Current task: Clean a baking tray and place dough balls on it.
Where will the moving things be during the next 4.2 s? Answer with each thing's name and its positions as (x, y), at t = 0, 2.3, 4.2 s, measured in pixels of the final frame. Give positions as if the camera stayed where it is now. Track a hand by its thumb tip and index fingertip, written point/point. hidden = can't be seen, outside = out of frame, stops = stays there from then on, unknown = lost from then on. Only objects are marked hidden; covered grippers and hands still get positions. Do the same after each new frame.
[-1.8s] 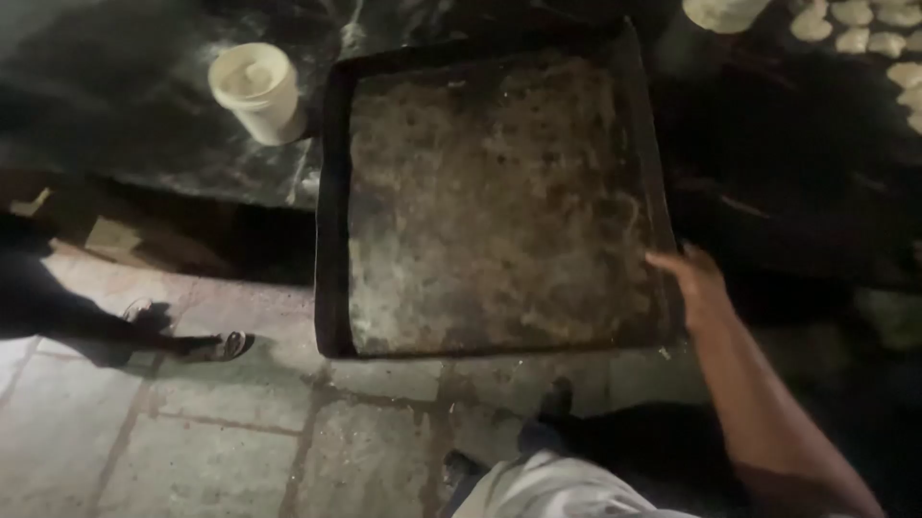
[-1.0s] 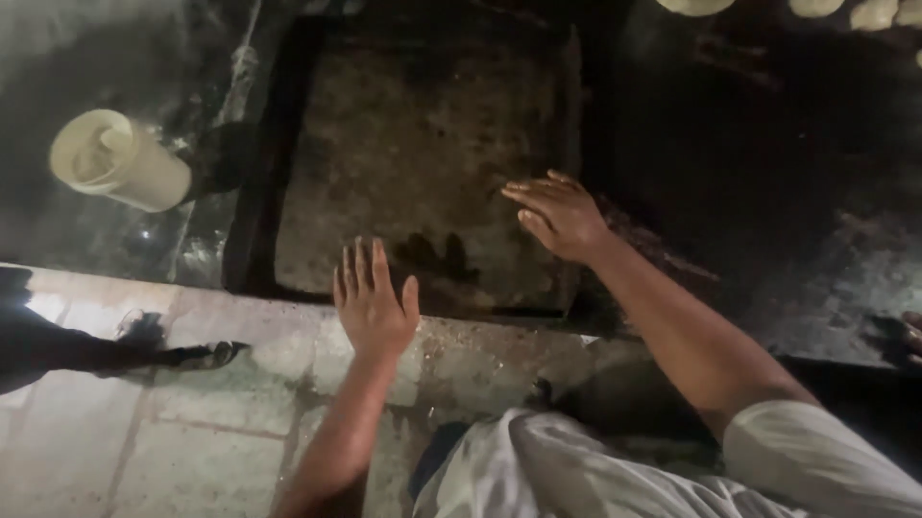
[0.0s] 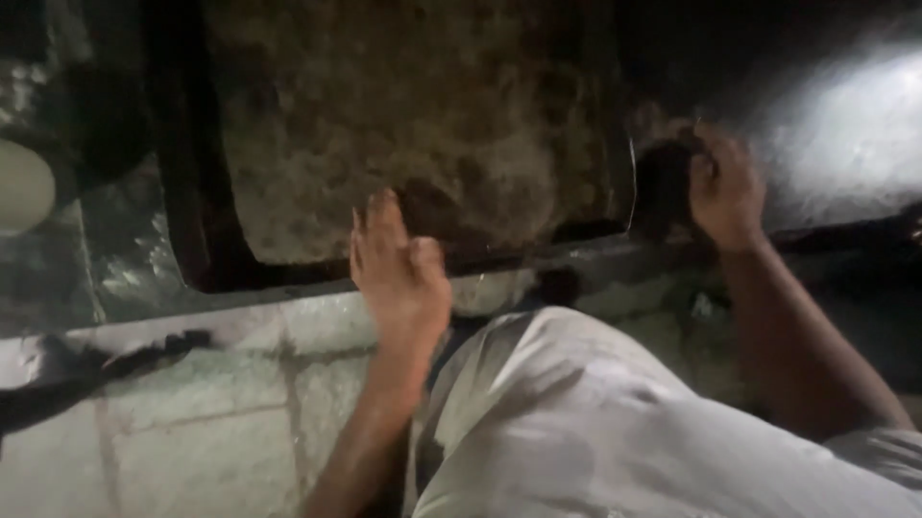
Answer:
dark metal baking tray: (396, 86) (402, 98) (359, 85)
left hand: (417, 239)/(377, 194) (348, 223)/(332, 222) (242, 222)/(159, 183)
right hand: (702, 158)/(704, 131) outside unknown

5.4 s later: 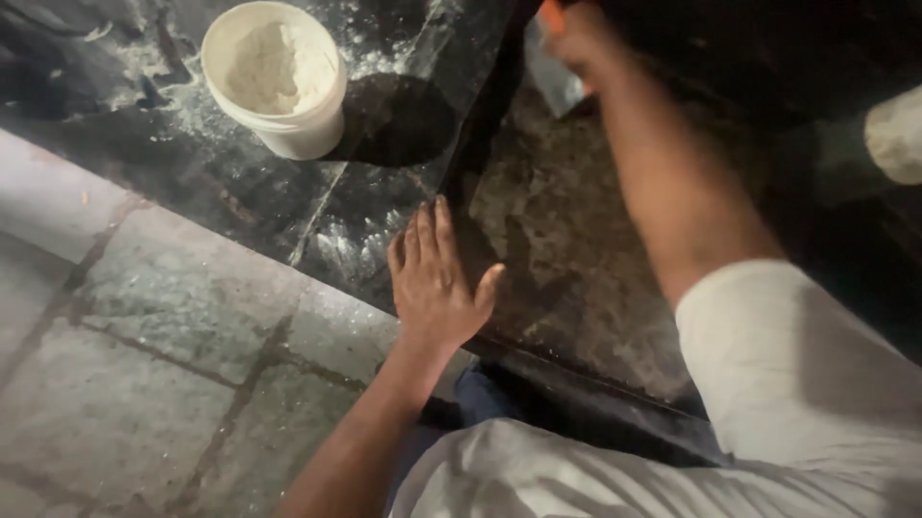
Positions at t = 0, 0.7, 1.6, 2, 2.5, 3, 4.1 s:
dark metal baking tray: (605, 216) (636, 204) (640, 194) (635, 216) (652, 231) (633, 219) (648, 204)
metal dough scraper with orange handle: (553, 60) (548, 68) (742, 143) (743, 347) (541, 257) (639, 289) (785, 172)
left hand: (500, 260)/(433, 197) (525, 294)/(493, 222) (557, 313)/(518, 242) (551, 317)/(521, 250) (538, 309)/(519, 238) (537, 300)/(521, 239) (524, 313)/(525, 238)
right hand: (533, 52)/(542, 53) (565, 68)/(546, 70) (765, 159)/(756, 161) (739, 358)/(748, 361) (542, 298)/(545, 290) (590, 270)/(597, 272) (584, 143)/(587, 137)

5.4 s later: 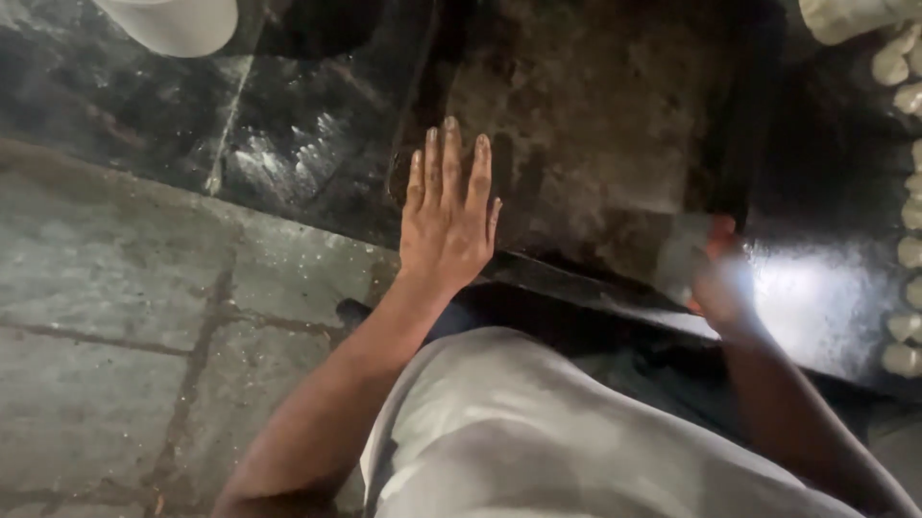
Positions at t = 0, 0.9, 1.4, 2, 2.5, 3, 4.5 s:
dark metal baking tray: (591, 108) (586, 108) (576, 111) (620, 92) (617, 103) (618, 91) (642, 98)
metal dough scraper with orange handle: (694, 259) (675, 244) (474, 224) (453, 125) outside outside (702, 29)
left hand: (498, 200)/(480, 139) (504, 206)/(463, 129) (348, 175)/(347, 98) (450, 161)/(396, 100) (492, 167)/(417, 105) (483, 164)/(414, 109) (509, 182)/(480, 134)
right hand: (657, 241)/(668, 213) (659, 248)/(653, 224) (503, 213)/(473, 210) (464, 137)/(461, 137) outside outside (721, 39)/(714, 32)

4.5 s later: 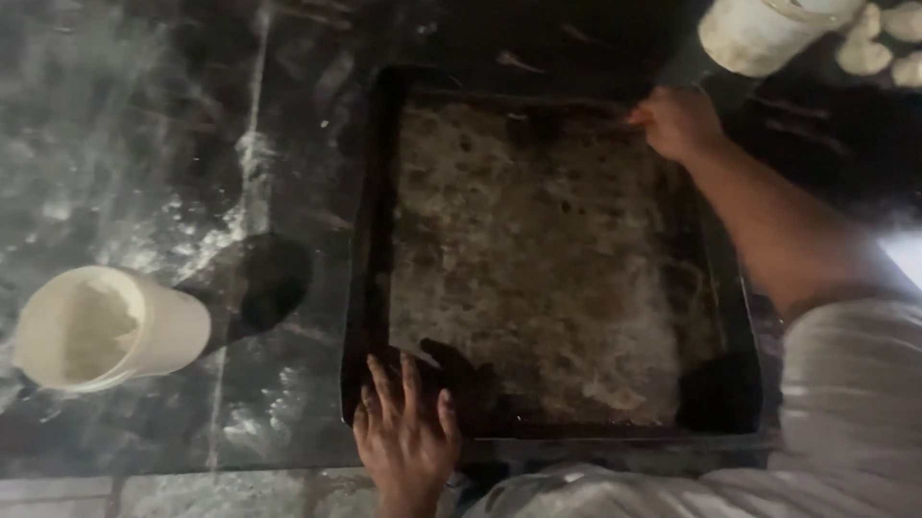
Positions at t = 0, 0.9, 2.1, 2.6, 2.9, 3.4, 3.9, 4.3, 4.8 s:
dark metal baking tray: (545, 259) (519, 274) (525, 244) (507, 277) (504, 294) (528, 325) (560, 336) (556, 338) (557, 352)
metal dough scraper with orange handle: (631, 119) (600, 332) hidden (528, 342) (590, 440) (592, 477) outside (612, 458) outside
left hand: (439, 387)/(402, 350) (463, 404)/(433, 363) (466, 409)/(447, 354) (460, 423)/(430, 370) (456, 416)/(429, 374) (457, 418)/(427, 379) (454, 449)/(437, 395) (447, 450)/(435, 406) (448, 451)/(436, 409)
right hand: (654, 121)/(645, 117) (606, 345)/(610, 319) unknown

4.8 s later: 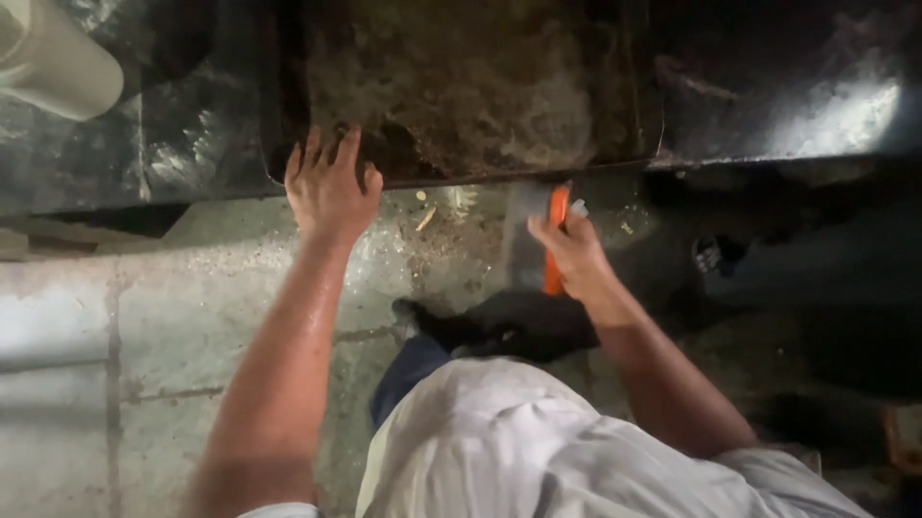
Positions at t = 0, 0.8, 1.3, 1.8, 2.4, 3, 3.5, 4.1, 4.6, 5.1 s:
dark metal baking tray: (458, 58) (436, 49) (430, 48) (421, 48) (413, 57) (414, 64) (419, 68) (416, 68) (419, 58) (415, 68)
metal dough scraper with orange handle: (537, 239) (514, 259) (530, 184) (578, 235) (473, 153) (477, 150) (543, 184) (552, 183) (556, 217) (478, 212)
right hand: (538, 220)/(542, 223) (513, 252)/(507, 248) (538, 179)/(532, 178) (576, 224)/(597, 219) (457, 144)/(466, 111) (480, 158)/(488, 101) (548, 208)/(542, 184) (558, 190)/(566, 190) (564, 213)/(568, 220) (485, 230)/(475, 217)

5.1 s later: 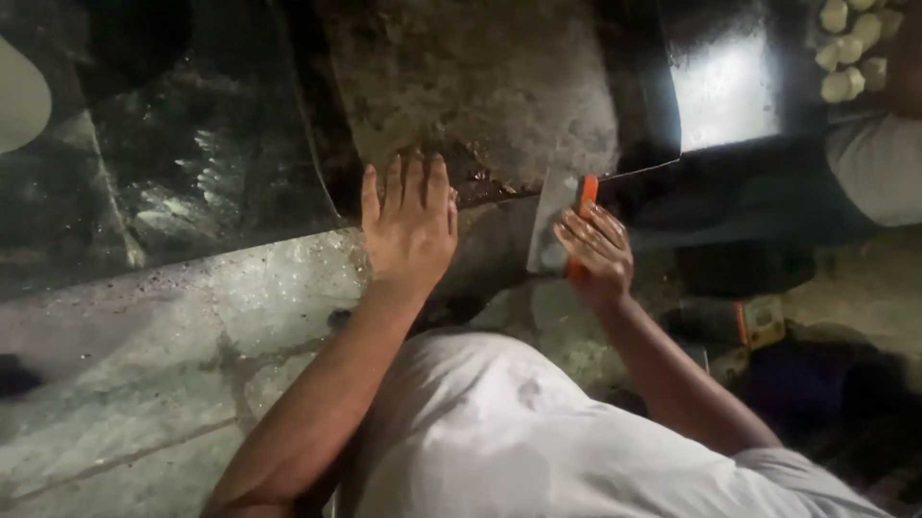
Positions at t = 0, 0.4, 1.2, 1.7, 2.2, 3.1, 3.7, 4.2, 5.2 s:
dark metal baking tray: (468, 65) (483, 55) (465, 29) (495, 25) (526, 13) outside (499, 312) (518, 296) (538, 240)
metal dough scraper with orange handle: (563, 219) (567, 209) (577, 188) (716, 75) (700, 92) (685, 77) (689, 91) stops
left hand: (447, 192)/(434, 157) (455, 189)/(441, 152) (453, 187)/(424, 147) (431, 219)/(379, 206) (595, 150)/(530, 178) outside (495, 325)/(480, 341) (510, 282)/(492, 310) (544, 258)/(508, 273)
right hand: (572, 236)/(562, 225) (623, 268)/(620, 251) (559, 168)/(547, 133) (720, 58)/(720, 19) (706, 78)/(700, 43) (698, 57)/(696, 48) (701, 70)/(701, 56) (697, 69)/(702, 50) (706, 66)/(699, 57)

